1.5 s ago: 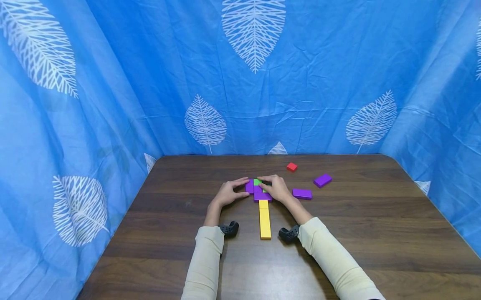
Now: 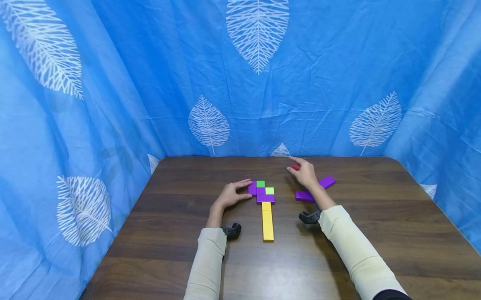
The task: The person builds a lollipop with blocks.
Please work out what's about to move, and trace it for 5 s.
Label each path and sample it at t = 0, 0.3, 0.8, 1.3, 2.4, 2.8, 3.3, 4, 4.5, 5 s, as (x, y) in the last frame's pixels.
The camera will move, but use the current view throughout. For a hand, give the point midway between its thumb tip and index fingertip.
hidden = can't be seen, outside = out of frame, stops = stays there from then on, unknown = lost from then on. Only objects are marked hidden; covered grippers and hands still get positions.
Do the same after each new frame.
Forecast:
small red square block: (295, 167) (295, 167) (294, 168) (289, 169) (273, 181) (269, 183) stops
right hand: (291, 163) (297, 163) (298, 168) (292, 169) (276, 179) (272, 181) (271, 182) (276, 186) (293, 190) (311, 196)

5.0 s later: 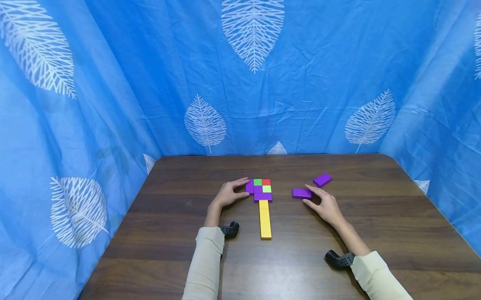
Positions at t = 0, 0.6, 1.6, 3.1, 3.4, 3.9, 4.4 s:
purple rectangular block: (302, 193) (302, 193) (294, 197) (261, 171) stops
right hand: (307, 194) (309, 195) (300, 199) (267, 171) stops

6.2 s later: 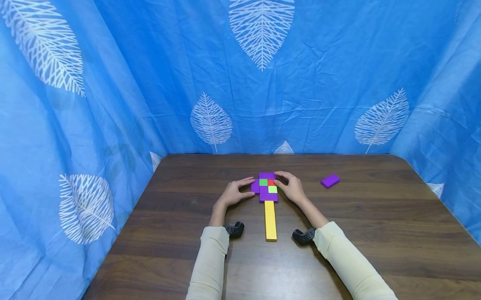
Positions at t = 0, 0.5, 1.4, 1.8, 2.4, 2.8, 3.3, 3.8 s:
purple rectangular block: (330, 181) (330, 181) (330, 181) (330, 180) (328, 181) (328, 181) (317, 175) (294, 178)
right hand: (277, 177) (297, 182) (334, 177) (331, 181) (330, 182) (330, 182) (319, 176) (295, 179)

